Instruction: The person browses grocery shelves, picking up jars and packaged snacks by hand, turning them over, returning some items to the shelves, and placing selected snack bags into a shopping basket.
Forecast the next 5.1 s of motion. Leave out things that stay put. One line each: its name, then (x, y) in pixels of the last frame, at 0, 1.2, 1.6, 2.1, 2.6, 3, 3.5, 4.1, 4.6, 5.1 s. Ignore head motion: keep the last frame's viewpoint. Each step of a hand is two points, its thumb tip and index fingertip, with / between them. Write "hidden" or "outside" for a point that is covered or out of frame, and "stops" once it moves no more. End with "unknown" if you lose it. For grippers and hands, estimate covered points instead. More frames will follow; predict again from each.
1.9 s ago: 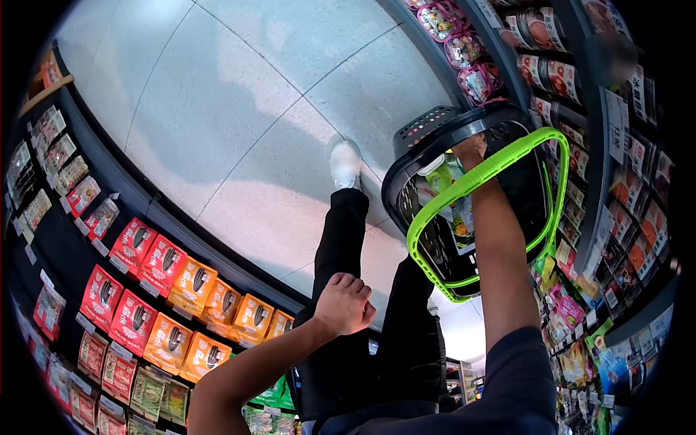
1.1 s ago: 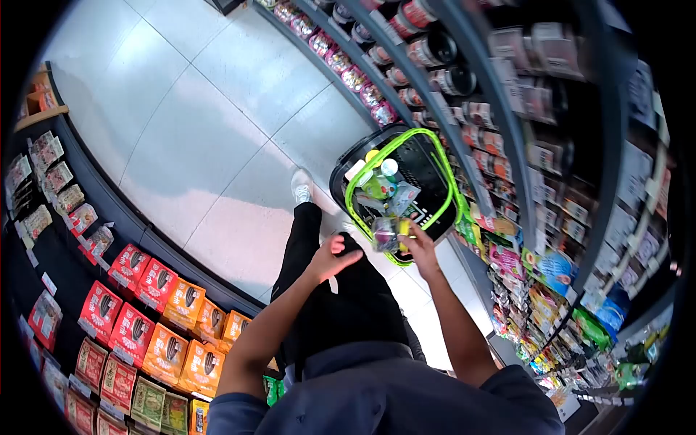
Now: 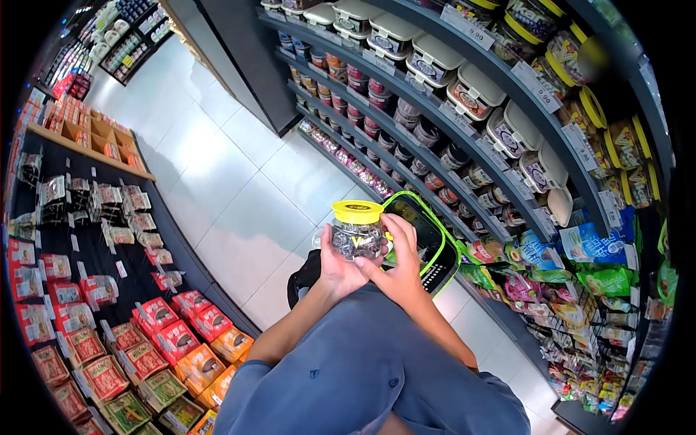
yellow-lidded jar of dark dried plums: (358, 229) (290, 124) (325, 124) (352, 129) (335, 39) outside outside outside stops
left hand: (323, 223)/(370, 218) (267, 126)/(301, 130) (303, 124)/(325, 120) (345, 139)/(344, 118) (319, 56)/(319, 22) outside outside outside outside outside
right hand: (362, 258)/(386, 214) (278, 152)/(312, 122) (317, 155)/(353, 127) (347, 165)/(380, 137) (313, 65)/(352, 44) outside outside outside outside outside

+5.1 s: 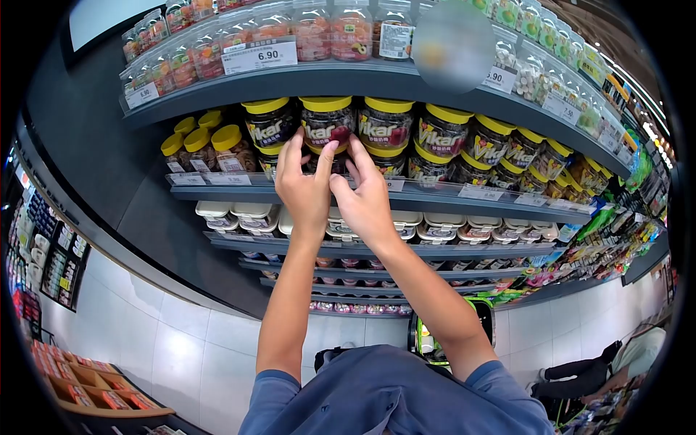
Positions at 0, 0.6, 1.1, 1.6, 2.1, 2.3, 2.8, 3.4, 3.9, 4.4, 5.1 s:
white bag of dried strawberries: hidden hidden hidden hidden (444, 349) (444, 349) (444, 349) (444, 349) (457, 339) (502, 352) (515, 349)
left hand: (334, 145)/(306, 131) (331, 353)/(318, 348) (376, 399)/(373, 403) (386, 400)/(384, 402) (412, 390)/(407, 390) (425, 387)/(419, 388) (449, 389)/(426, 394) (449, 391)/(427, 398) (450, 391)/(432, 391) (497, 363)/(490, 359) (516, 362)/(513, 359)
right hand: (336, 174)/(355, 137) (406, 329)/(404, 324) (476, 368)/(475, 372) (466, 362)/(463, 363) (473, 373)/(472, 372) (468, 372)/(467, 370) (451, 349)/(450, 346) (449, 351)/(449, 349) (465, 338)/(466, 338) (515, 335)/(511, 332) (530, 363)/(524, 365)

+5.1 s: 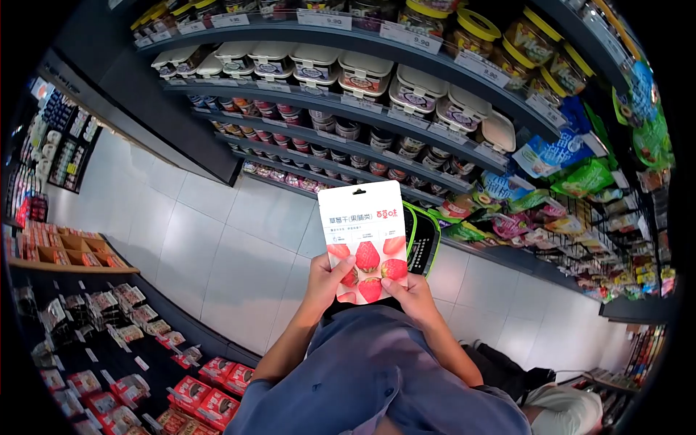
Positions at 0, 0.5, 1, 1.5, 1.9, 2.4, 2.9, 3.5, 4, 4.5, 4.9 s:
white bag of dried strawberries: (364, 241) (399, 252) (510, 272) (565, 278) (577, 266) (590, 226) (605, 232) (614, 251) (618, 248) (615, 241) (616, 238)
left hand: (354, 260)/(357, 255) (380, 272)/(383, 266) (504, 297)/(502, 291) (563, 298)/(558, 297) (573, 280)/(569, 279) (586, 240)/(583, 239) (604, 246)/(601, 247) (614, 264)/(612, 264) (616, 260)/(614, 259) (615, 252)/(613, 251) (617, 250)/(615, 248)
right hand: (385, 281)/(380, 280) (405, 308)/(400, 297) (509, 314)/(504, 306) (560, 311)/(557, 305) (575, 298)/(572, 294) (590, 258)/(587, 252) (602, 261)/(599, 258) (611, 275)/(608, 273) unknown

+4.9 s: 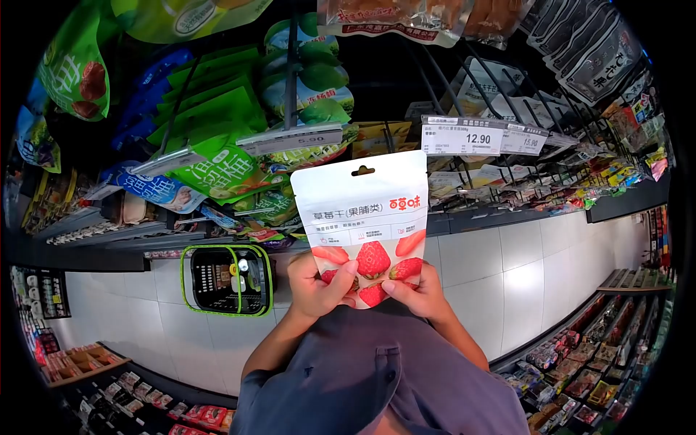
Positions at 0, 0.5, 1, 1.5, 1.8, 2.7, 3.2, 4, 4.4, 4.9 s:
white bag of dried strawberries: (365, 226) (402, 226) (422, 226) (428, 227) (434, 228) (438, 226) (457, 211) (450, 212) (489, 212) (489, 210)
left hand: (351, 265)/(343, 263) (429, 257)/(419, 256) (472, 249)/(465, 251) (481, 239)/(473, 236) (485, 239)/(475, 237) (487, 238)/(478, 230) (508, 248)/(501, 211) (510, 232)/(506, 222) (542, 239)/(541, 218) (558, 184)/(552, 179)
right hand: (386, 286)/(381, 276) (453, 271)/(448, 262) (494, 262)/(487, 255) (493, 259)/(487, 259) (493, 260)/(488, 253) (497, 259)/(493, 256) (507, 254)/(508, 236) (533, 246)/(536, 228) (545, 231)/(534, 218) (545, 219)/(537, 215)

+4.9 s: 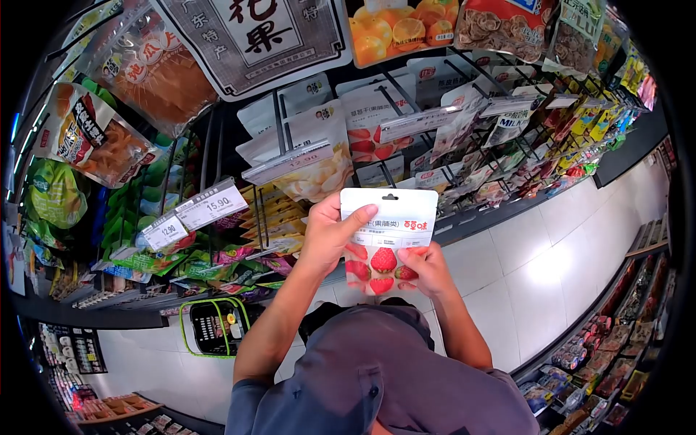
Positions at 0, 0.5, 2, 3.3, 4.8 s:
white bag of dried strawberries: (386, 239) (399, 169) (406, 143) (424, 136) hidden
left hand: (372, 206)/(373, 199) (381, 145)/(377, 138) (389, 115)/(378, 118) (272, 368)/(275, 369) (208, 371)/(210, 372)
right hand: (404, 250)/(394, 246) (426, 152)/(417, 144) (424, 158)/(435, 139) (351, 322)/(354, 323) (230, 326)/(233, 326)

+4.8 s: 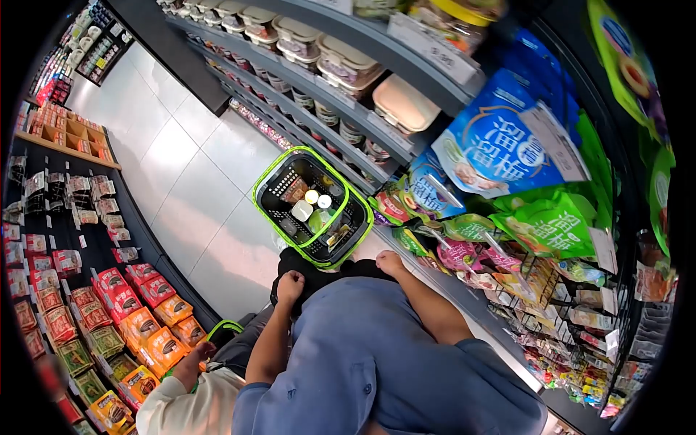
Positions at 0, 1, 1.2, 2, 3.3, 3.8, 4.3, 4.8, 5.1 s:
yellow-lidded jar of golden dried fruit: (311, 197) (311, 197) (311, 197) (307, 195) (223, 149) (268, 100) outside outside outside
left hand: (301, 277)/(300, 277) (275, 251)/(278, 246) (267, 247)/(273, 241) (259, 242)/(268, 235) (201, 147)/(221, 138) (234, 111)/(257, 78) outside outside outside
right hand: (378, 257)/(377, 258) (296, 205)/(298, 204) (304, 201)/(310, 195) (298, 193)/(306, 188) (214, 150)/(234, 137) (240, 134)/(294, 90) (234, 1)/outside outside outside

